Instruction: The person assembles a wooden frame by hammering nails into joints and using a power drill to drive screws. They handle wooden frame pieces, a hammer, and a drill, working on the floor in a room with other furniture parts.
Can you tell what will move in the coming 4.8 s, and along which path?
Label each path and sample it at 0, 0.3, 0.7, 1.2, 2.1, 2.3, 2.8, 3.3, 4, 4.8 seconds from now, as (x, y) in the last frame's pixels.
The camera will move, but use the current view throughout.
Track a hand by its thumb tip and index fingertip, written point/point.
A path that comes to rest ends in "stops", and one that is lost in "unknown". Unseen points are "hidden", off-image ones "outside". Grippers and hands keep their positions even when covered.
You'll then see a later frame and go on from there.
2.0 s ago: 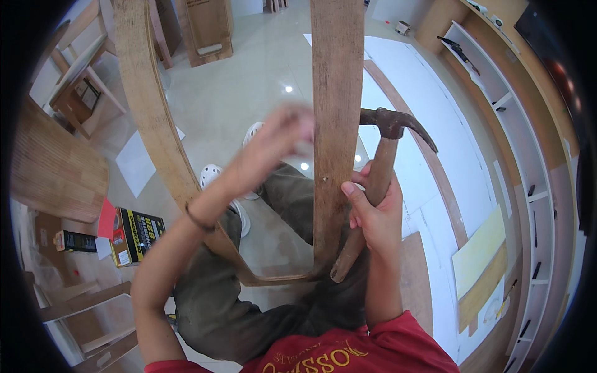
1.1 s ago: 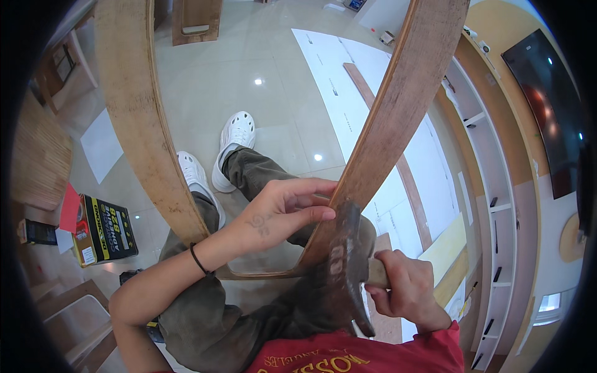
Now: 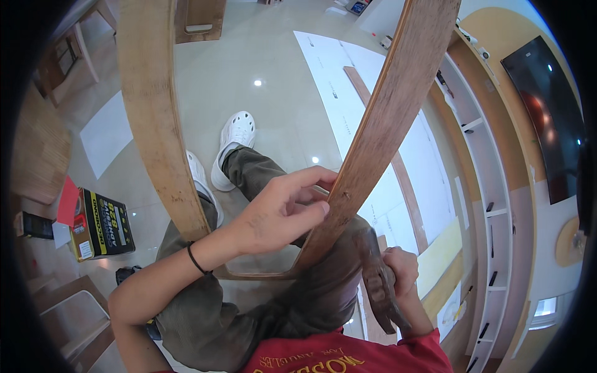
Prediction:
claw hammer with wooden handle: (382, 278) (371, 251) (383, 289) (358, 287) (355, 290) (354, 272) (354, 301) (348, 287) (423, 260) (432, 229)
curved wooden frame: (388, 121) (391, 117) (394, 124) (404, 132) (413, 138) (408, 139) (396, 128) (413, 144) (409, 143) (393, 143)
left hand: (329, 199)/(339, 187) (335, 169)/(345, 173) (334, 163)/(348, 175) (351, 176)/(342, 202) (354, 185)/(349, 197) (351, 187)/(351, 186) (347, 180)/(346, 178) (355, 189)/(354, 189) (350, 234)/(351, 216) (342, 221)/(335, 218)
right hand: (362, 280)/(372, 252) (358, 254)/(367, 232) (368, 273)/(375, 265) (353, 282)/(365, 257) (355, 274)/(363, 260) (352, 270)/(362, 248) (359, 272)/(360, 270) (348, 287)/(360, 269) (379, 257)/(389, 250) (395, 239)/(399, 224)

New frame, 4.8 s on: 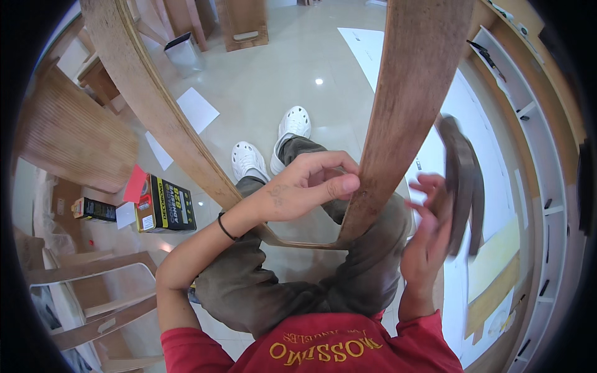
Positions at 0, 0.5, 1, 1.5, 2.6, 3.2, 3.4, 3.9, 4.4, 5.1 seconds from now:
claw hammer with wooden handle: (455, 200) (333, 250) (348, 235) (369, 278) (390, 269) (384, 260) (368, 303) (383, 305) (388, 268) (391, 269)
curved wooden frame: (403, 112) (396, 89) (404, 39) (391, 106) (422, 107) (442, 107) (449, 105) (458, 112) (463, 127) (448, 126)
left hand: (358, 185)/(357, 185) (352, 172)/(352, 185) (356, 166)/(355, 180) (340, 143)/(375, 161) (357, 42)/(428, 165) (393, 74)/(428, 175) (407, 85)/(433, 184) (423, 90)/(432, 193) (437, 112)/(438, 199) (422, 113)/(437, 197)
right hand: (413, 207)/(424, 196) (328, 266)/(342, 240) (336, 254)/(355, 230) (361, 284)/(374, 260) (376, 279)/(395, 245) (368, 282)/(391, 256) (359, 293)/(383, 270) (365, 305)/(388, 281) (374, 283)/(394, 249) (383, 263)/(399, 251)

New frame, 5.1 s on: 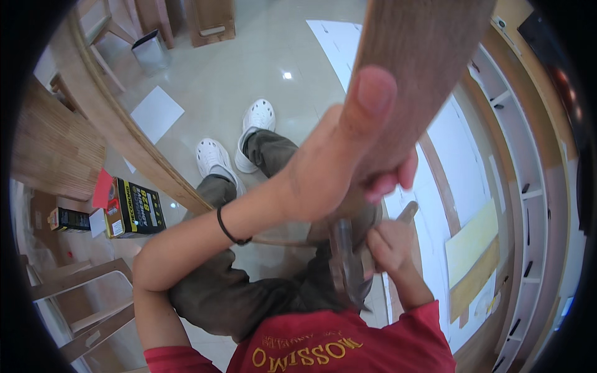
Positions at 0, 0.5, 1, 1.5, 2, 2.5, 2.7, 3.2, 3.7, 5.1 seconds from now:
claw hammer with wooden handle: (362, 261) (354, 305) (357, 260) (367, 320) (351, 248) (348, 274) (373, 295) (350, 236) (270, 275) (382, 207)
curved wooden frame: (409, 98) (420, 93) (416, 86) (429, 89) (406, 87) (395, 93) (365, 104) (144, 318) (93, 312) (65, 155)
left hand: (371, 79)/(402, 182) (356, 63)/(404, 179) (377, 66)/(397, 174) (378, 66)/(405, 182) (370, 57)/(399, 161) (337, 47)/(394, 162) (211, 81)/(391, 187) unknown
right hand: (353, 255)/(368, 242) (337, 309)/(361, 271) (345, 274)/(364, 254) (353, 291)/(367, 271) (338, 266)/(365, 241) (333, 288)/(356, 256) (361, 311)/(369, 272) (311, 285)/(332, 252) (256, 316)/(249, 268) (384, 212)/(385, 209)

